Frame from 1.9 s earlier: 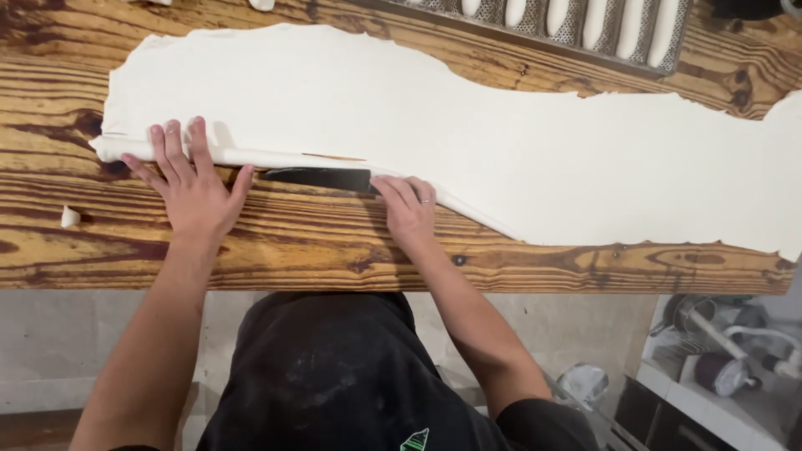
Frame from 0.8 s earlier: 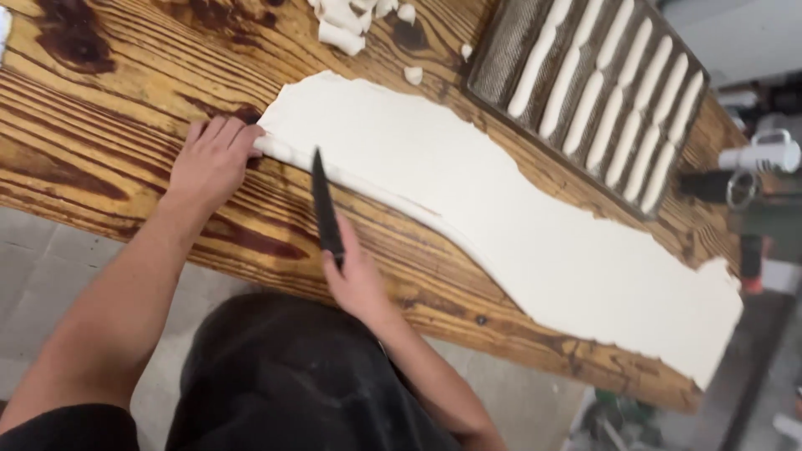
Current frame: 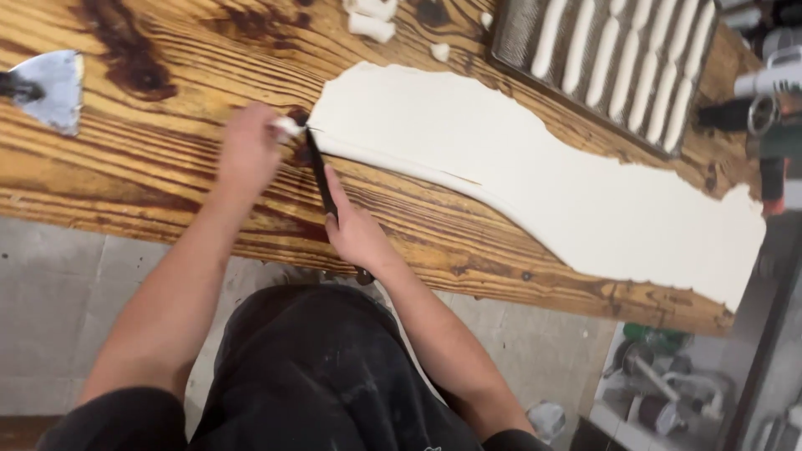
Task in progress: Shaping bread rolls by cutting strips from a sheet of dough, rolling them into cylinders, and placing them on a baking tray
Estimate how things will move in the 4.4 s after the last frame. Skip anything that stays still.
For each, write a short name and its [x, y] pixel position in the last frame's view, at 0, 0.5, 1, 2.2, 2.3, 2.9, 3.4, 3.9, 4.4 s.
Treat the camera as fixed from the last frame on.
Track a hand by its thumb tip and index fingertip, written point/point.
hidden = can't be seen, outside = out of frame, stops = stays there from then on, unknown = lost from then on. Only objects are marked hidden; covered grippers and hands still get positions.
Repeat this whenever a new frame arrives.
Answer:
black kitchen knife: [328, 200] [406, 215] [441, 182] [502, 246] [501, 256] [519, 271] [518, 259] stops
longer white dough roll: [401, 167] [401, 167] [407, 165] [411, 171] [409, 170] [417, 173] [404, 180] [393, 214] [370, 233]
lumpy dough scrap: [287, 125] [212, 99] stops
left hand: [279, 129]/[277, 121] [337, 174]/[324, 134] [391, 163]/[374, 125] [490, 234]/[511, 206] [484, 235]/[505, 208] [380, 201]/[385, 162] [349, 169]/[340, 155] [369, 162]/[361, 115] [382, 293]/[393, 249]
right hand: [328, 219]/[326, 167] [423, 253]/[423, 222] [465, 199]/[463, 185] [511, 260]/[527, 227] [513, 275]/[525, 237] [482, 236]/[501, 213] [473, 218]/[466, 203] [455, 200]/[479, 174] [399, 275]/[412, 246]

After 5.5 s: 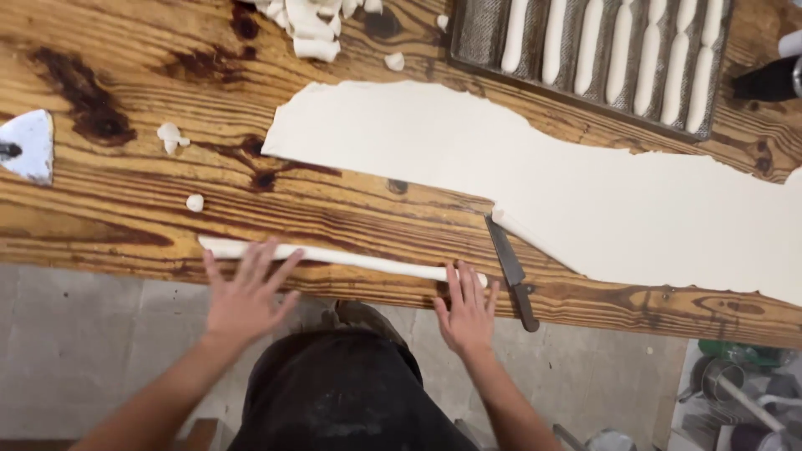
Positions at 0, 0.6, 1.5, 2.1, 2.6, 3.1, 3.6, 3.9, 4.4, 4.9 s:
longer white dough roll: [345, 259] [343, 269] [368, 271] [352, 259] [343, 257] [348, 240] [342, 263] [351, 258] [358, 267] [352, 269]
left hand: [298, 285]/[302, 244] [267, 281]/[250, 234] [265, 230]/[265, 207] [268, 228]/[269, 186] [260, 232]/[280, 200] [262, 198]/[271, 163] [263, 210]/[277, 179] [267, 211]/[279, 183] [275, 230]/[273, 186] [272, 244]/[277, 199]
right hand: [433, 291]/[449, 257] [447, 290]/[464, 258] [493, 243]/[472, 215] [471, 255]/[467, 226] [494, 254]/[481, 235] [475, 227]/[483, 209] [469, 276]/[466, 263] [471, 240]/[467, 232] [478, 238]/[485, 241] [480, 263]/[479, 256]

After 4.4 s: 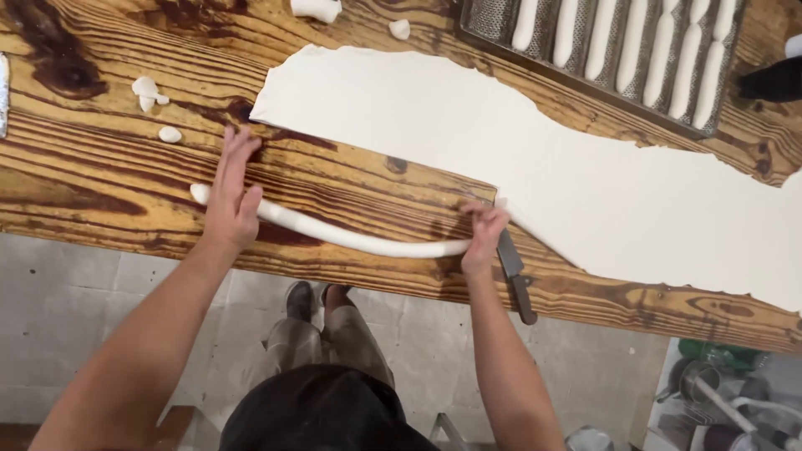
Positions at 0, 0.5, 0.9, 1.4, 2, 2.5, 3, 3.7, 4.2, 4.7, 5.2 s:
longer white dough roll: [351, 241] [344, 243] [352, 217] [360, 232] [342, 221] [333, 249] [343, 240] [339, 238] [343, 241] [338, 217] [334, 214]
left hand: [260, 190]/[261, 144] [257, 205]/[264, 159] [270, 128]/[274, 94] [277, 130]/[246, 80] [266, 146]/[253, 93] [259, 250]/[259, 208] [263, 250]/[269, 228] [262, 238]/[256, 205] [231, 226]/[225, 191] [229, 237]/[223, 201] [225, 236]/[222, 202]
right hand: [480, 218]/[487, 222] [480, 245]/[479, 238] [488, 193]/[486, 184] [483, 201]/[490, 177] [434, 215]/[445, 182] [424, 282]/[430, 255] [437, 270]/[435, 254] [437, 264]/[445, 237] [433, 245]/[422, 212] [383, 166]/[372, 149] [354, 191]/[357, 163]

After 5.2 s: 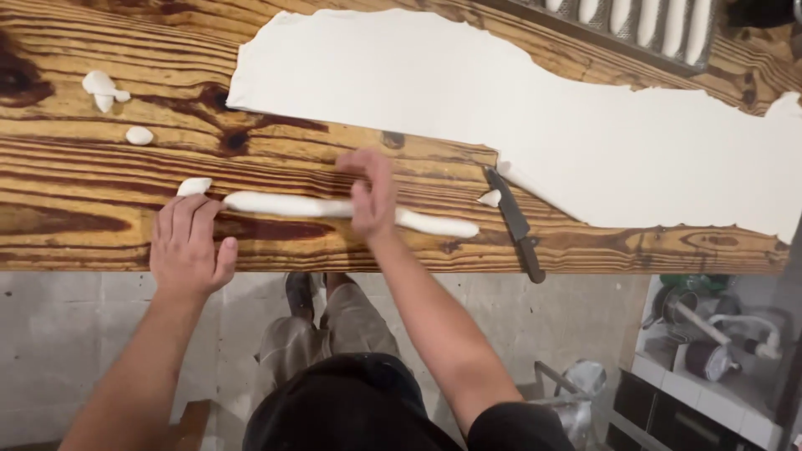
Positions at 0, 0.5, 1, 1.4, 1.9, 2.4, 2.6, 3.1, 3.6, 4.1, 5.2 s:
longer white dough roll: [345, 208] [332, 212] [326, 191] [328, 216] [315, 205] [297, 196] [285, 205] [281, 226] [289, 224] [298, 219] [298, 219]
shorter white dough roll: hidden hidden hidden hidden hidden [442, 231] [442, 231] [442, 231] [434, 230] [442, 233] [457, 209]
left hand: [232, 246]/[221, 209] [237, 250]/[226, 209] [232, 255]/[219, 208] [238, 255]/[225, 208] [233, 249]/[217, 208] [242, 241]/[219, 200] [253, 211]/[236, 171] [254, 238]/[244, 199] [300, 264]/[299, 219] [411, 263]/[414, 228] [472, 220]/[463, 170]
right hand: [363, 181]/[361, 150] [379, 204]/[373, 175] [367, 162]/[363, 133] [366, 189]/[367, 160] [357, 214]/[360, 188] [365, 226]/[367, 193] [357, 191]/[357, 163] [327, 261]/[322, 219] [417, 260]/[422, 229] [462, 252]/[478, 221] [452, 212]/[459, 171]

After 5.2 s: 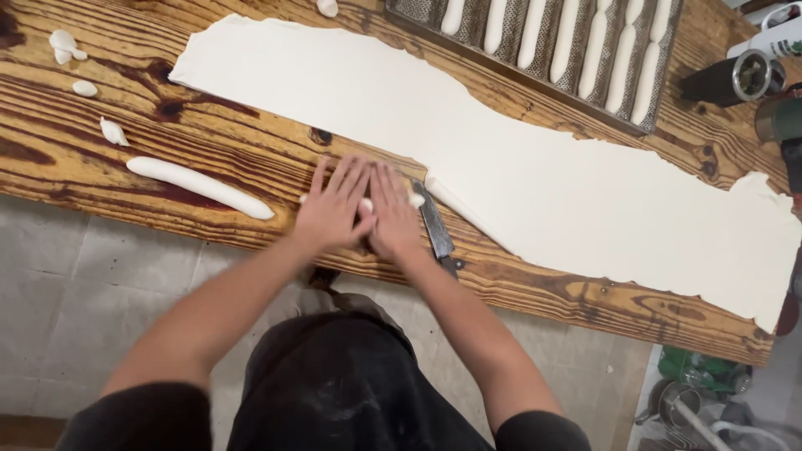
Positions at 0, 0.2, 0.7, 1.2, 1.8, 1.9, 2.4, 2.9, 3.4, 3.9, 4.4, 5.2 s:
longer white dough roll: [202, 184] [202, 184] [202, 184] [202, 184] [202, 184] [202, 184] [202, 184] [209, 189] [224, 228] [399, 38] outside outside
shorter white dough roll: [363, 204] [361, 214] [353, 201] [343, 239] [354, 212] [346, 229] [349, 222] [344, 221] [345, 191] outside outside outside
left hand: [376, 217]/[372, 167] [366, 243]/[368, 189] [366, 206]/[366, 161] [321, 255]/[308, 216] [373, 244]/[364, 194] [356, 267]/[353, 220] [351, 239]/[349, 196] [206, 204]/[216, 180] [226, 234]/[254, 218] [383, 44]/[403, 39] outside outside
right hand: [361, 207]/[371, 170] [359, 230]/[367, 188] [367, 203]/[372, 167] [376, 262]/[392, 227] [360, 235]/[367, 197] [359, 259]/[368, 220] [366, 239]/[375, 205] [370, 225]/[381, 205] [378, 160]/[366, 155] outside outside outside

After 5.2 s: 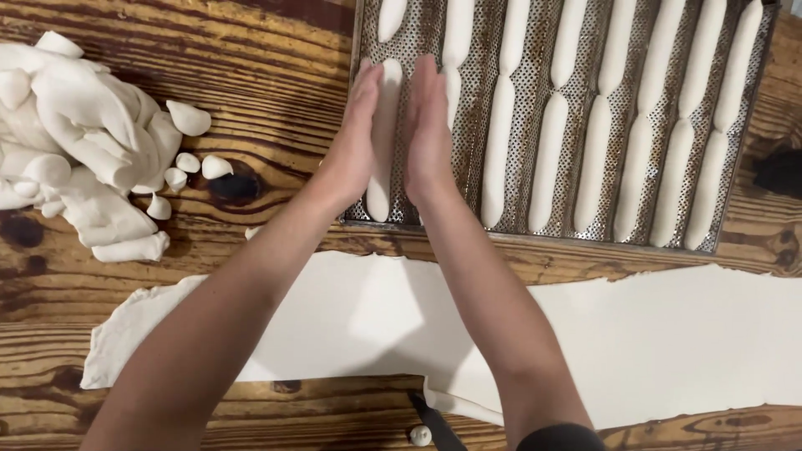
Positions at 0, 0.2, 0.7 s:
left hand: [366, 85]/[377, 60] [356, 84]/[381, 58] [367, 26]/outside
right hand: [440, 75]/[428, 55] [446, 83]/[426, 52] [466, 36]/[449, 5]

